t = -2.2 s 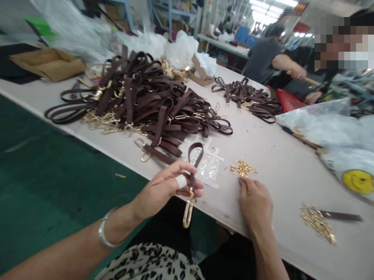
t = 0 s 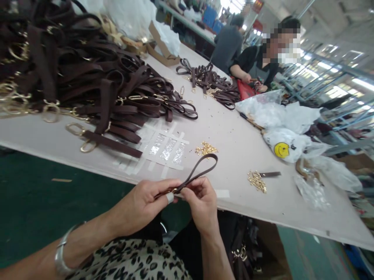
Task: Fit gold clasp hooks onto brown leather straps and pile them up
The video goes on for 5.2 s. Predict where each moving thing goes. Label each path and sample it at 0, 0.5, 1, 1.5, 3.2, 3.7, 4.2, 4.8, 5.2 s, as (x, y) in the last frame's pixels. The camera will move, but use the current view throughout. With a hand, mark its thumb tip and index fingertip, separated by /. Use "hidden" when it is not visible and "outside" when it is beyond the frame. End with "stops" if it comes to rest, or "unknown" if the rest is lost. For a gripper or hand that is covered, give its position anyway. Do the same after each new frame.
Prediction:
brown leather strap with gold clasp: (194, 174) (195, 176) (194, 167) (192, 166) hidden hidden hidden hidden hidden
brown leather strap with gold clasp: (111, 145) (111, 145) (111, 145) (111, 145) hidden (109, 90) (160, 143) (187, 159) (192, 168)
left hand: (176, 195)/(185, 188) (185, 190)/(183, 183) (181, 192)/(181, 186) (181, 190)/(182, 185) unknown
right hand: (181, 189)/(190, 188) (249, 175)/(249, 172) (248, 176)/(247, 173) (186, 187)/(187, 186) (281, 241)/(288, 244) (215, 174)/(212, 170) (197, 160)/(197, 155) (179, 183)/(181, 180) (176, 188)/(178, 184)

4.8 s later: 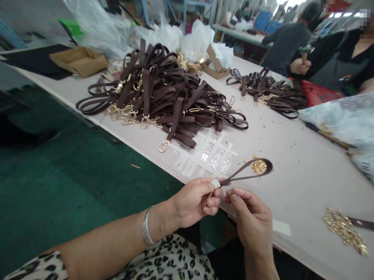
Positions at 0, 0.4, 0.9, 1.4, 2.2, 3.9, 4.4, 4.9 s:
brown leather strap with gold clasp: (243, 172) (246, 183) (241, 177) (254, 188) (252, 190) hidden hidden hidden
left hand: (223, 187)/(228, 184) (226, 194)/(229, 195) (224, 192)/(220, 200) (234, 200)/(236, 202) (239, 205)/(235, 199) unknown
right hand: (232, 195)/(232, 192) (229, 200)/(229, 196) (226, 200)/(226, 197) (230, 203)/(241, 205) (329, 220)/(323, 216) unknown

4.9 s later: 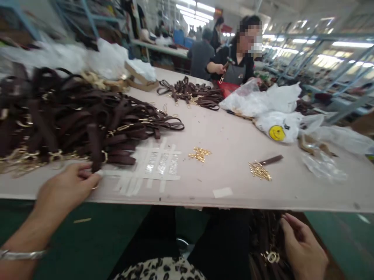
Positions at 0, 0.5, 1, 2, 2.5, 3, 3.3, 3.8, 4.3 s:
brown leather strap with gold clasp: (95, 149) (87, 151) (112, 162) (173, 182) (171, 179) (183, 180) (181, 174) (179, 171) (172, 176)
left hand: (95, 174)/(86, 168) (85, 178)/(81, 176) (98, 188)/(109, 175) (160, 197)/(165, 185) (162, 203)/(169, 192) (169, 205)/(173, 195) (166, 196)/(171, 185) (165, 196)/(168, 185) (170, 199)/(170, 192)
right hand: (279, 219)/(283, 215) (199, 174)/(197, 167) (201, 174)/(207, 173) (169, 199)/(172, 194) (167, 200)/(169, 199) (172, 199)/(179, 197) (230, 180)/(232, 178) (253, 173)/(251, 171) (237, 177)/(239, 174)

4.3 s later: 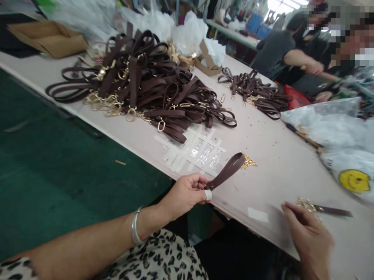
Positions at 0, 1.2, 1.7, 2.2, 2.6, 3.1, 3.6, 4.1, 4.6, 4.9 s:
brown leather strap with gold clasp: (224, 173) (236, 187) hidden hidden hidden hidden hidden hidden hidden hidden
brown leather strap with gold clasp: hidden hidden (164, 112) (162, 110) (156, 80) (202, 143) (216, 155) (225, 162) (226, 166) (225, 168)
left hand: (216, 196)/(214, 187) (215, 205)/(224, 202) (153, 118)/(158, 109) (152, 116)/(153, 111) (153, 110)/(151, 99) (197, 164)/(195, 157) (211, 176)/(213, 167) (208, 186)/(222, 175) (208, 189)/(217, 182) (212, 186)/(210, 178)
right hand: (284, 209)/(286, 205) (224, 202)/(236, 194) unknown

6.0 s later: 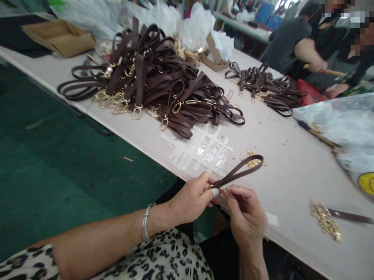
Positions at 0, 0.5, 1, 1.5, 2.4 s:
brown leather strap with gold clasp: (236, 172) (239, 175) (239, 179) (247, 178) (246, 178)
left hand: (220, 190)/(220, 189) (218, 195)/(220, 195) (215, 198)/(222, 198) (219, 198)/(225, 197) (218, 201)/(228, 198)
right hand: (227, 196)/(229, 192) (226, 196)/(225, 198) (223, 192)/(232, 192) (227, 195)/(234, 192) (229, 202)/(238, 200)

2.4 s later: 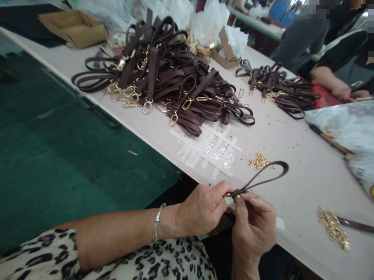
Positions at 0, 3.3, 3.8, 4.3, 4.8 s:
brown leather strap with gold clasp: (152, 75) (151, 75) (162, 89) (216, 126) (253, 185)
left hand: (228, 200)/(237, 198) (153, 102)/(147, 92) (144, 99)/(149, 97) (196, 145)/(202, 137) (238, 195)/(240, 189)
right hand: (238, 201)/(248, 201) (253, 178)/(252, 172) unknown

